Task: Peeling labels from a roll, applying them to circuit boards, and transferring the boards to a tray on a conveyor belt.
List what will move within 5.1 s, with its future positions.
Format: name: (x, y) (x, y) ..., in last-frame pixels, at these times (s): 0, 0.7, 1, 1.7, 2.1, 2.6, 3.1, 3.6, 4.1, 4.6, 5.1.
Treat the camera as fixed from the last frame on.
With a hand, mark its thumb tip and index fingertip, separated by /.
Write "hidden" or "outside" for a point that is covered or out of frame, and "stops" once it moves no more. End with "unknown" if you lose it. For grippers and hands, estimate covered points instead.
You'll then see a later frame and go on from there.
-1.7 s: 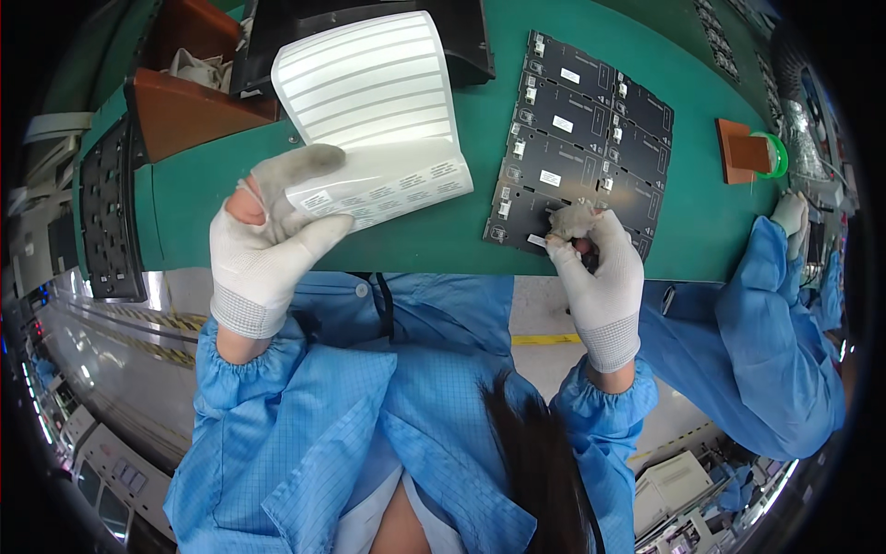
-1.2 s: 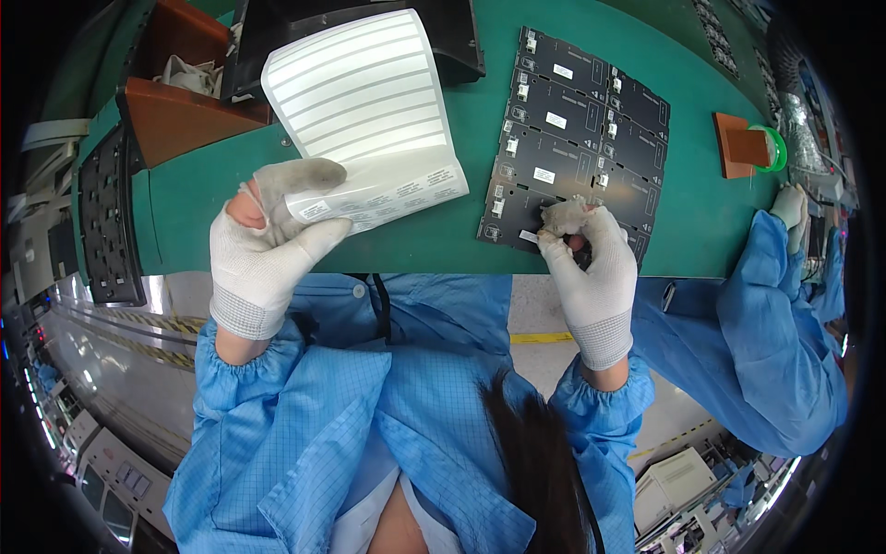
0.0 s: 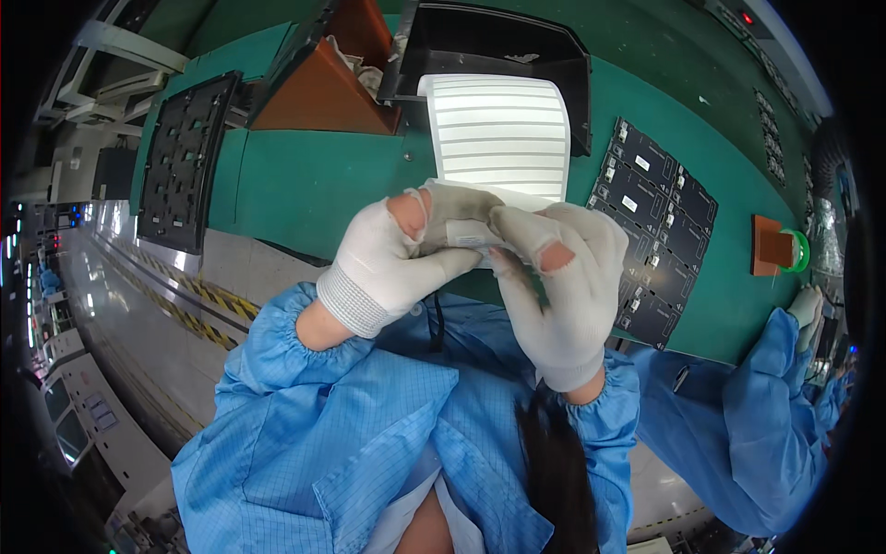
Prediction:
white label roll strip: (498, 150) (504, 147) (504, 152) (503, 158) (501, 157) (496, 157) (491, 157) (516, 162) (512, 162) (512, 160) (498, 165)
left hand: (474, 258)/(485, 206) (472, 261)/(493, 212) (473, 267)/(489, 215) (444, 238)/(446, 182) (444, 236)/(443, 182) unknown
right hand: (504, 257)/(505, 226) (489, 269)/(480, 238) (487, 277)/(486, 255) (659, 333)/(670, 324) (653, 334)/(662, 332) (653, 331)/(662, 329) (653, 329)/(664, 328) (590, 293)/(615, 244) (594, 283)/(618, 243) (586, 285)/(598, 258) (690, 288)/(699, 264)

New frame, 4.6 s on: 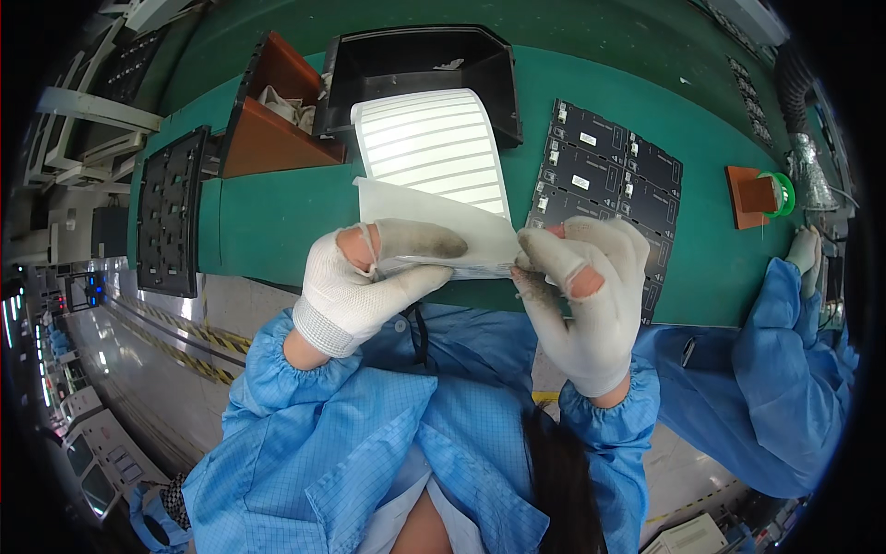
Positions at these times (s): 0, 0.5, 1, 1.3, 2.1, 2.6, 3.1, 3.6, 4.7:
left hand: (435, 282)/(440, 245) (410, 268)/(406, 225) (414, 263)/(404, 219) (412, 263)/(402, 220) (423, 261)/(418, 221) (437, 273)/(444, 234) (443, 272)/(451, 231) (415, 266)/(410, 226) unknown
right hand: (530, 273)/(526, 241) (663, 259)/(668, 233) (650, 261)/(655, 237) (650, 260)/(655, 238) (648, 269)/(655, 240) (502, 267)/(498, 232) (558, 256)/(573, 215) (660, 215)/(660, 194) (655, 216)/(661, 200)

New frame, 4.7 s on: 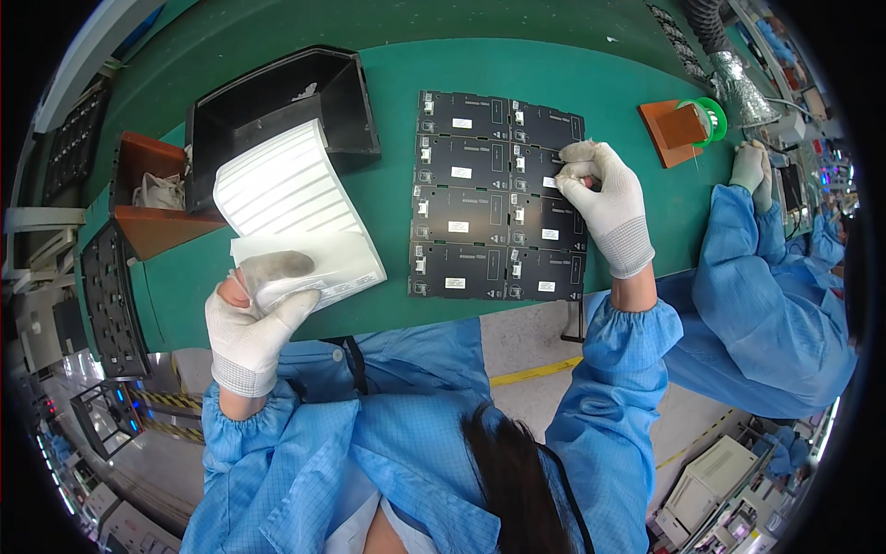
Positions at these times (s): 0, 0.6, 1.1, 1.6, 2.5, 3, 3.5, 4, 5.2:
white label roll strip: hidden (309, 196) (302, 195) (306, 197) (308, 195) (276, 255) stops
black carrier tray: (112, 301) (112, 301) (112, 301) (112, 301) (112, 301) (112, 301) (111, 310) (110, 312) (197, 485)
right hand: (562, 178)/(566, 159) (543, 195)/(559, 150) (351, 285)/(326, 266) (516, 183)/(525, 149) (518, 175)/(527, 139) (559, 132)/(559, 112) (555, 134)/(557, 116) (550, 132)/(555, 115) (580, 135)/(584, 105)

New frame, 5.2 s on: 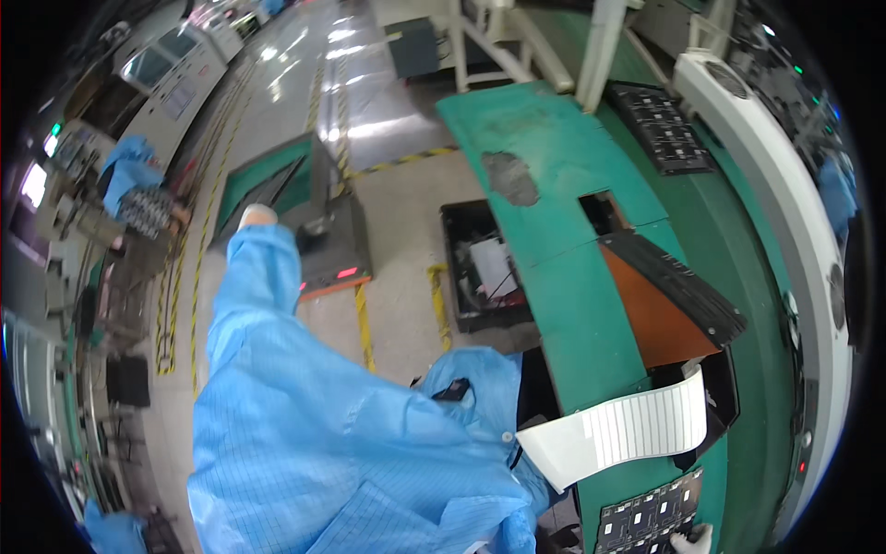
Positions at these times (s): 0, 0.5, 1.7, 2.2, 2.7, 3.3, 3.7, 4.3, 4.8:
black four-board circuit strip: (648, 510) (648, 510) (699, 494) (705, 483) (756, 491) (760, 427) (765, 409) stops
black four-board circuit strip: (655, 542) (666, 535) (742, 523) (775, 456) hidden hidden hidden hidden hidden
black carrier tray: (266, 197) (256, 210) (294, 207) stops
black carrier tray: (662, 127) (662, 127) (662, 127) (662, 127) (662, 127) (673, 152) (682, 153) (513, 153) (527, 153)
black eight-board circuit panel: (663, 126) (663, 126) (663, 126) (663, 126) (663, 126) (674, 150) (684, 151) (514, 146) (529, 148)
small white label: (611, 521) (611, 521) (645, 541) (651, 522) (723, 478) hidden hidden hidden hidden
left hand: (263, 242)/(262, 243) (313, 193)/(328, 211) (760, 430)/(756, 427) (764, 441)/(759, 439) (736, 162)/(739, 182) (669, 154)/(660, 160) (680, 150)/(684, 153) (570, 183)/(569, 186) (609, 174)/(626, 194)
right hand: (670, 541)/(687, 534) (689, 537)/(702, 526) (743, 540)/(740, 537) (755, 479)/(754, 468) (774, 521)/(764, 523) (746, 463)/(744, 447) (769, 461)/(760, 452) (784, 431)/(770, 424) (719, 328)/(704, 333)

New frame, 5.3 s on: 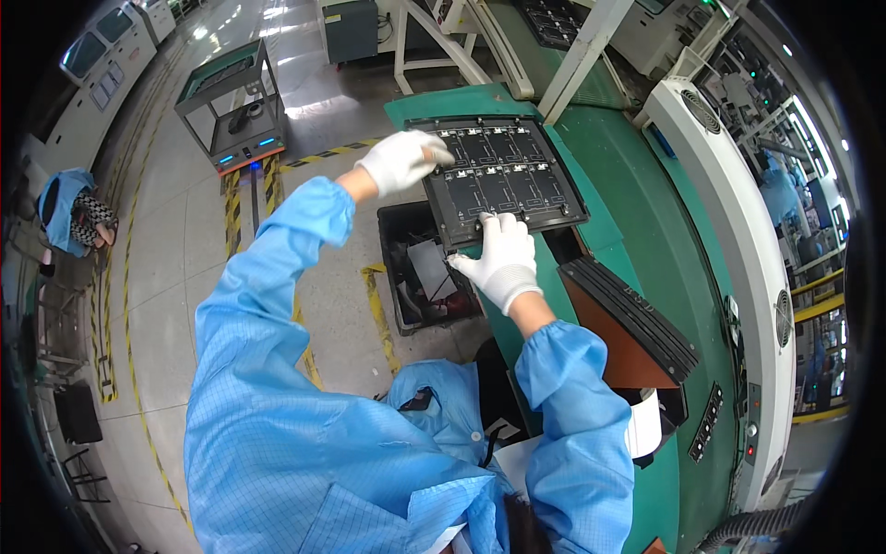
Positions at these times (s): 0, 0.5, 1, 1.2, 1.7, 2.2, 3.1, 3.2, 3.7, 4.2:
black carrier tray: (498, 177) (494, 174) (487, 175) (488, 177) (489, 181) (486, 186) (495, 182) (487, 194) (509, 169) (507, 168)
black eight-board circuit panel: (498, 170) (494, 170) (487, 170) (489, 172) (490, 176) (487, 179) (494, 160) (515, 153) (693, 254) (667, 254)
left hand: (437, 161)/(444, 158) (425, 131)/(424, 124) (428, 122)/(428, 113) (463, 119)/(460, 100) (470, 122)/(476, 111) (507, 120)/(504, 113) (450, 125)/(445, 110) (434, 115)/(432, 103) (492, 237)/(511, 219) (503, 226)/(530, 217)
right hand: (459, 258)/(486, 220) (506, 220)/(524, 200) (537, 212)/(543, 208) (548, 206)/(559, 202) (551, 196)/(560, 199) (545, 158)/(567, 168) (545, 125)/(561, 135) (548, 114)/(560, 130) (749, 264)/(739, 265) (712, 274)/(707, 273)

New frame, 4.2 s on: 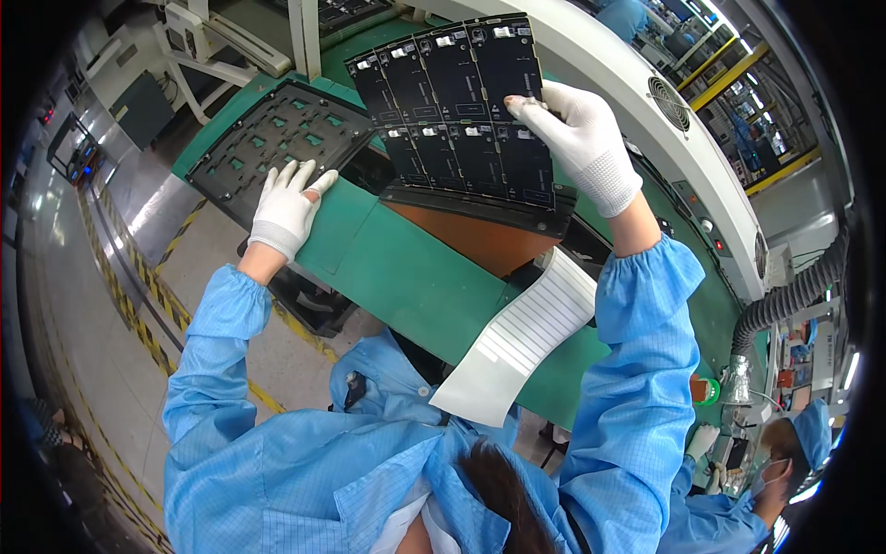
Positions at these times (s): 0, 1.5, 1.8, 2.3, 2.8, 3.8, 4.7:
white label roll strip: (515, 339) (515, 339) (515, 339) (515, 339) (515, 339) (560, 315) (550, 316)
black carrier tray: (281, 150) (296, 159) stops
black eight-board circuit panel: (457, 118) (445, 115) (444, 242) (529, 286) (605, 390) (597, 372) (597, 372)
left hand: (311, 198)/(331, 173) (411, 98)/(415, 84) (386, 257)/(420, 244) (500, 396)/(529, 366) (451, 369)/(479, 365) (545, 361)/(555, 318) (544, 364)/(554, 336)
right hand: (515, 103)/(517, 107) (661, 263)/(635, 269) (614, 324)/(606, 309) (593, 344)/(608, 323) (665, 380)/(656, 372) (589, 372)/(603, 347) (617, 357)/(629, 336)

